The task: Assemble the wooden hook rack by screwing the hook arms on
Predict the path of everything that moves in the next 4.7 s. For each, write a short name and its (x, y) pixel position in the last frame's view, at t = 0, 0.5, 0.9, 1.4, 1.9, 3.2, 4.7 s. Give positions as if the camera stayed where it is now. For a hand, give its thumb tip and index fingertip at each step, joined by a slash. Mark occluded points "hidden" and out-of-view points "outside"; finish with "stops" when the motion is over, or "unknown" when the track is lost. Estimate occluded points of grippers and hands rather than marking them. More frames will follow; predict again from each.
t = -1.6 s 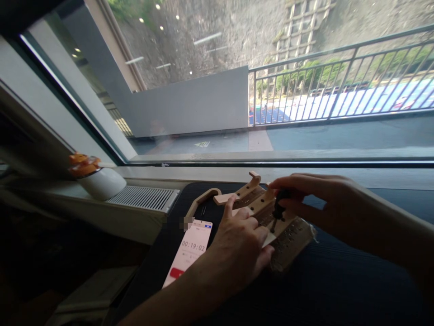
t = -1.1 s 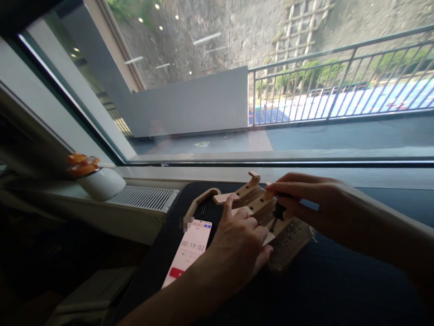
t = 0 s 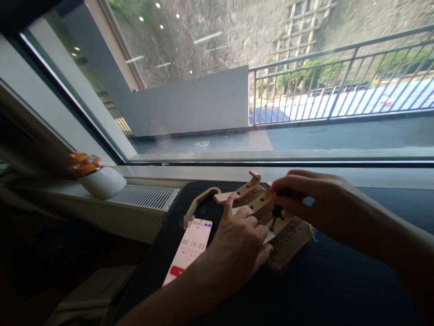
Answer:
right hand: (276, 196)/(268, 197) (280, 197)/(269, 196) (277, 205)/(258, 201) (271, 198)/(264, 201) (279, 197)/(262, 187) (276, 206)/(256, 198) (276, 199)/(265, 195)

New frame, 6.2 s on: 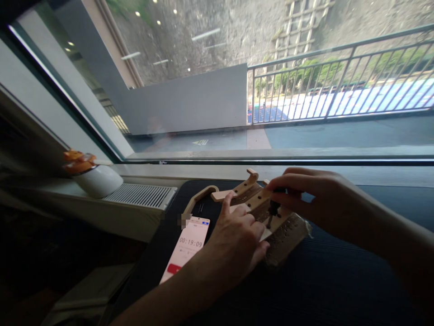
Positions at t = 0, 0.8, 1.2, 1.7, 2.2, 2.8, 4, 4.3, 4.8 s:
right hand: (272, 194)/(264, 193) (273, 194)/(271, 192) (267, 202)/(256, 201) (268, 205)/(249, 197) (272, 203)/(252, 203) (272, 199)/(259, 192) (272, 213)/(248, 207) (271, 203)/(256, 197) (272, 196)/(260, 197)

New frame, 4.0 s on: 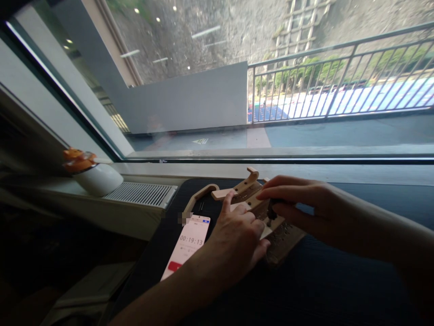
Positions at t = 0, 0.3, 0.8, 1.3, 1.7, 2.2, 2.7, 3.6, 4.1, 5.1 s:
right hand: (273, 211)/(249, 205) (272, 201)/(256, 195) (273, 194)/(261, 195) (277, 192)/(265, 191) (274, 199)/(253, 196) (277, 191)/(267, 189) (276, 201)/(253, 196) (273, 208)/(250, 200) (276, 191)/(267, 193) (275, 201)/(253, 200)

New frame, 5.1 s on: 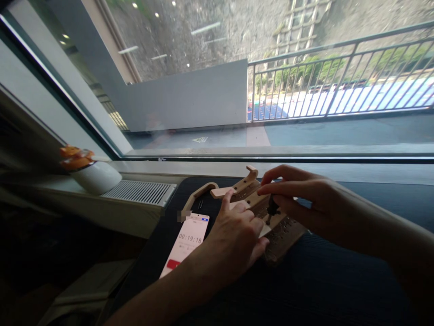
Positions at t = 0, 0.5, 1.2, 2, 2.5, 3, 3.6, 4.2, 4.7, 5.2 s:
right hand: (274, 199)/(253, 198) (276, 191)/(263, 189) (275, 192)/(268, 191) (276, 190)/(266, 190) (273, 205)/(250, 200) (274, 192)/(277, 193) (271, 194)/(258, 193) (267, 196)/(254, 195) (269, 195)/(284, 199) (271, 204)/(252, 199)

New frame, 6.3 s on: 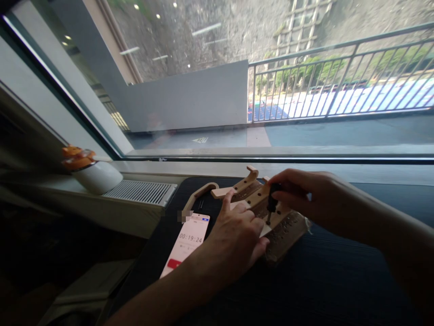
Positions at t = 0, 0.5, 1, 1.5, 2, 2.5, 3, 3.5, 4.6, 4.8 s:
right hand: (274, 193)/(269, 192) (269, 200)/(255, 197) (272, 196)/(281, 199) (271, 201)/(254, 196) (275, 193)/(270, 196) (267, 192)/(285, 199) (274, 196)/(258, 192) (268, 198)/(283, 201) (271, 193)/(275, 195) (280, 201)/(264, 195)

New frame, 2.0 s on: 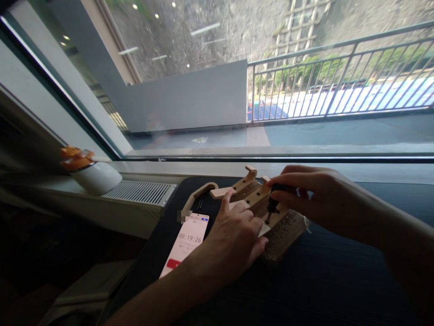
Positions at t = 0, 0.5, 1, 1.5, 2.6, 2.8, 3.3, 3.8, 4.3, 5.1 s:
small black screwdriver: (273, 204) (273, 205) (269, 203) (272, 206) (273, 202) (274, 204) (272, 204) (252, 201) (233, 199) (246, 207)
wooden hook rack: (267, 216) (266, 216) (266, 216) (266, 216) (266, 215) (265, 214) (261, 214) (252, 214) (252, 218) (273, 241)
left hand: (267, 239)/(258, 240) (268, 238)/(259, 240) (267, 239)/(260, 240) (267, 237)/(259, 240) (267, 238)/(260, 239) (267, 238)/(261, 237) (268, 240)/(258, 234) (239, 218)/(242, 218) (227, 197)/(229, 199) (240, 202)/(246, 195)
right hand: (273, 192)/(269, 195) (265, 192)/(283, 199) (272, 195)/(256, 192) (267, 198)/(281, 200) (269, 192)/(273, 195) (278, 200)/(262, 195) (269, 191)/(286, 204) unknown

